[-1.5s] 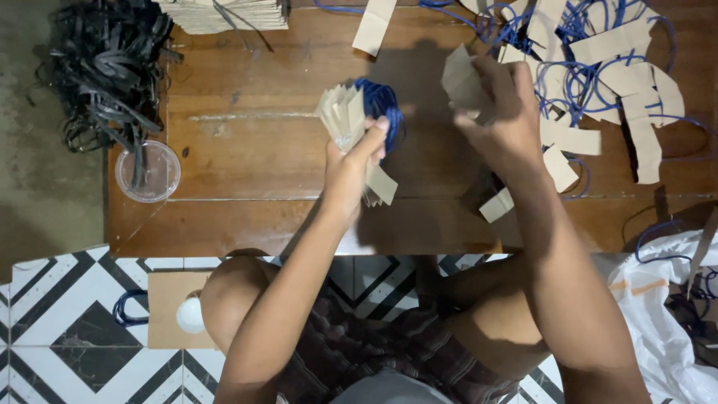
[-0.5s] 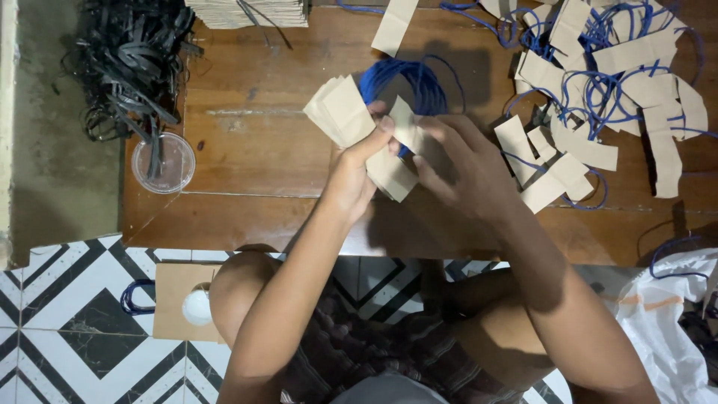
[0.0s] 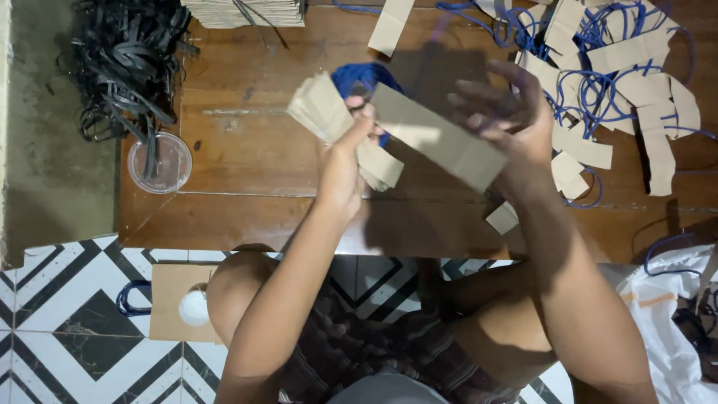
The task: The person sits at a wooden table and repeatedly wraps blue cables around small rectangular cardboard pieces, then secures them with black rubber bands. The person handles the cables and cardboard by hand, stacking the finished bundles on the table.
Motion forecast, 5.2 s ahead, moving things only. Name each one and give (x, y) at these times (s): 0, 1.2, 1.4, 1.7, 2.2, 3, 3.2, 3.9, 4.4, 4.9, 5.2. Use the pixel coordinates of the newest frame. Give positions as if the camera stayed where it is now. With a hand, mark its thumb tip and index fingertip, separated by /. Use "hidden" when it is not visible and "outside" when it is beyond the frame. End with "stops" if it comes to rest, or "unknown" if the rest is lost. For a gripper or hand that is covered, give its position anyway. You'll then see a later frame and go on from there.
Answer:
bundle of cardboard strips with blue cord loops: (344, 118) (392, 126) (382, 118) (415, 131) (424, 139) (435, 152) (401, 129) (340, 115) (349, 118) (345, 113) (351, 111)
cardboard strip with blue cord loop: (507, 215) (507, 215) (507, 215) (507, 215) (507, 215) (507, 215) (507, 215) (507, 215) (507, 215) (507, 215) (528, 195)
left hand: (371, 117)/(358, 103) (414, 133)/(414, 125) (399, 122)/(404, 124) (423, 135)/(407, 134) (404, 143)/(395, 135) (409, 145)/(406, 129) (408, 144)/(406, 126) (315, 98)/(336, 114) (331, 98)/(347, 111) (330, 92)/(342, 107) (340, 91)/(348, 109)
right hand: (470, 124)/(493, 69) (398, 155)/(411, 139) (398, 152)/(412, 128) (390, 171)/(415, 116) (390, 180)/(404, 135) (379, 185)/(393, 155) (395, 201)/(427, 118) (377, 199)/(377, 183) (370, 187)/(363, 184) (466, 143)/(465, 114) (520, 155)/(524, 132)

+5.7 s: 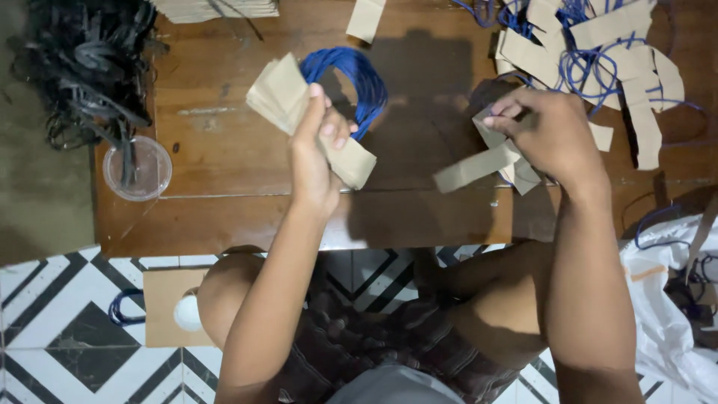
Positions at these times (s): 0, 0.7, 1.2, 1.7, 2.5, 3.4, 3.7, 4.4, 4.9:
bundle of cardboard strips with blue cord loops: (323, 110) (372, 117) (377, 119) (353, 112) (356, 116) (377, 120) (395, 128) stops
cardboard strip with blue cord loop: (479, 166) (434, 173) (438, 175) (427, 188) (392, 142) hidden hidden hidden hidden
left hand: (315, 89)/(326, 107) (404, 136)/(391, 125) (402, 136)/(390, 142) (380, 119)/(364, 131) (372, 124)/(360, 105) (402, 136)/(382, 101) (406, 145)/(390, 106) (418, 158)/(413, 120) (420, 167)/(416, 135)
right hand: (486, 123)/(492, 118) (463, 106)/(474, 104) (483, 106)/(470, 91) (464, 125)/(461, 150) (436, 91)/(444, 94) (359, 195)/(387, 117) (374, 172)/(384, 133) (381, 165)/(396, 122) (393, 155)/(398, 123)

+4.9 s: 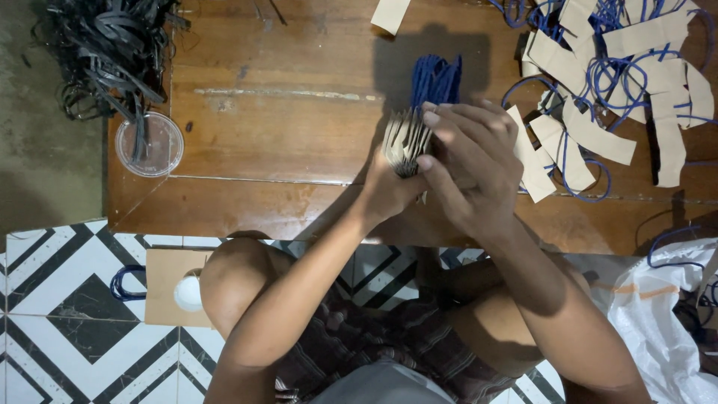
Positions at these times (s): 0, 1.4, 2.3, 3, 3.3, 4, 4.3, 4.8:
bundle of cardboard strips with blue cord loops: (417, 123) (461, 185) (360, 110) (353, 99) (366, 105) (362, 109) (357, 106) (366, 105)
left hand: (442, 167)/(440, 134) (460, 199)/(453, 208) (339, 89)/(345, 123) (340, 79)/(346, 122) (366, 93)/(367, 123) (342, 95)/(366, 122) (329, 90)/(353, 119) (329, 94)/(361, 117)
right hand: (419, 153)/(427, 120) (414, 205)/(448, 176) (401, 168)/(436, 176) (391, 163)/(398, 128) (376, 182)/(398, 142) (375, 180)/(408, 167) (381, 172)/(386, 161) (397, 160)/(404, 158)

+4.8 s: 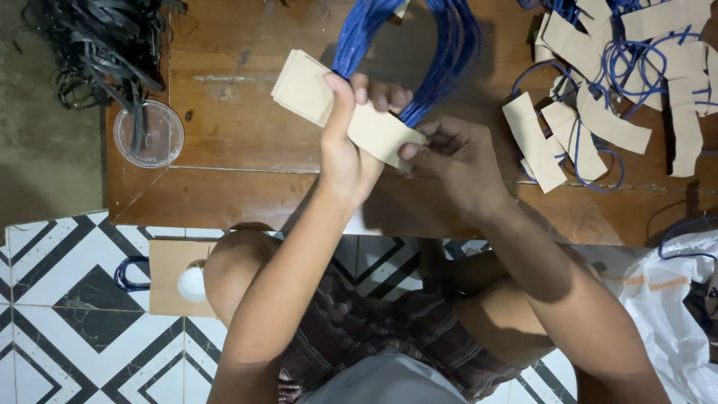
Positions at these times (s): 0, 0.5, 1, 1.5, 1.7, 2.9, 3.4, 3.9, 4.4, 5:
bundle of cardboard strips with blue cord loops: (368, 92) (349, 90) (379, 94) (374, 93) (397, 105) (403, 100) (394, 96) (402, 111) (427, 145) (430, 149)
cardboard strip with blue cord loop: (534, 141) (534, 141) (540, 138) (672, 85) (598, 101) (441, 117) (425, 116) hidden hidden hidden
left hand: (329, 81)/(362, 105) (302, 67)/(328, 94) (342, 68)/(362, 97) (373, 68)/(381, 93) (418, 112)/(418, 100) (432, 124)/(409, 86) (410, 103)/(397, 77) (406, 109)/(429, 150) (444, 154)/(432, 164) (421, 168)/(439, 172)
right hand: (400, 150)/(408, 148) (456, 145)/(467, 134) (506, 141)/(532, 101) (669, 52)/(614, 25) (586, 70)/(553, 48) (431, 142)/(447, 71) (407, 161)/(423, 107) (464, 113)/(511, 71) (505, 91)/(485, 67) (478, 133)/(471, 114)

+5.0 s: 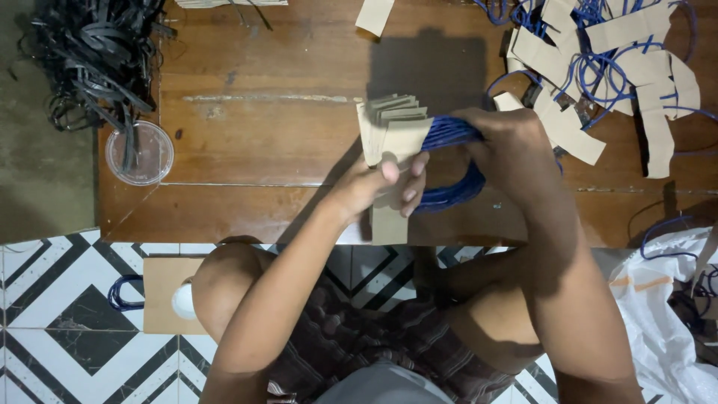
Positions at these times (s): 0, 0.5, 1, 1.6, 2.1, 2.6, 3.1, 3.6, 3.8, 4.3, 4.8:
bundle of cardboard strips with blue cord loops: (408, 155) (400, 154) (409, 138) (417, 143) (426, 143) (391, 140) (395, 144) (370, 123) (366, 121) (372, 116) (381, 115)
cardboard strip with blue cord loop: (508, 103) (508, 103) (508, 103) (508, 103) (508, 103) (508, 103) (508, 103) (522, 134) (512, 116) (526, 91) (425, 125)
left hand: (397, 171)/(417, 175) (400, 161)/(415, 158) (432, 176)/(426, 151) (433, 185)/(435, 155) (425, 172)/(432, 144) (399, 139)/(404, 155) (394, 136)/(400, 152) (367, 109)/(386, 111) (365, 105)/(382, 107) (403, 129)/(396, 89) (419, 134)/(398, 121)
right hand: (455, 139)/(447, 121) (461, 129)/(464, 141) (405, 172)/(436, 95) (388, 173)/(411, 119) (393, 156)/(400, 139) (442, 129)/(479, 61) (434, 134)/(439, 136) (506, 144)/(532, 125) (521, 130)/(519, 121) (550, 96)/(546, 85) (466, 128)/(449, 113)

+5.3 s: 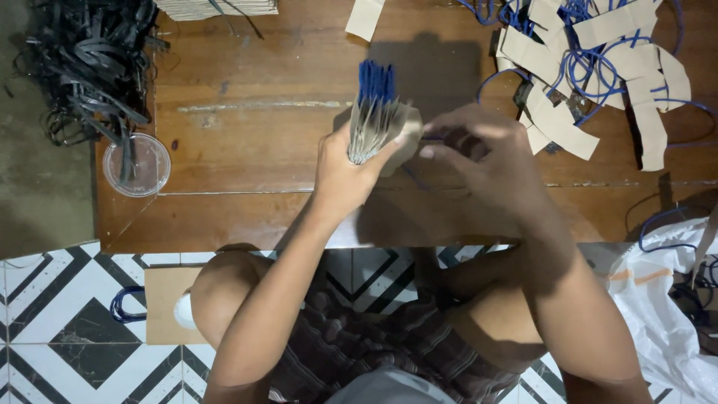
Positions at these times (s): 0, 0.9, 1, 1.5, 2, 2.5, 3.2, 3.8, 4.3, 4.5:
bundle of cardboard strips with blue cord loops: (374, 118) (381, 126) (378, 126) (348, 124) (354, 117) (372, 133) (387, 138) (403, 137) (390, 140) (394, 146)
cardboard strip with blue cord loop: (404, 140) (412, 153) (412, 146) (388, 126) (361, 137) (369, 150) hidden hidden hidden hidden
left hand: (407, 138)/(386, 136) (412, 142)/(394, 144) (405, 148)/(394, 141) (357, 103)/(381, 95) (375, 120)/(368, 100) (375, 132)/(380, 137) (389, 139)/(405, 141) (409, 164)/(415, 140) (402, 149)/(406, 147) (407, 158)/(414, 155)
right hand: (425, 162)/(432, 141) (409, 158)/(414, 149) (432, 151)/(432, 142) (452, 174)/(432, 151) (415, 173)/(398, 169) (431, 114)/(432, 105) (446, 106)/(452, 91) (377, 166)/(400, 115) (394, 177)/(422, 75) (427, 138)/(437, 81)

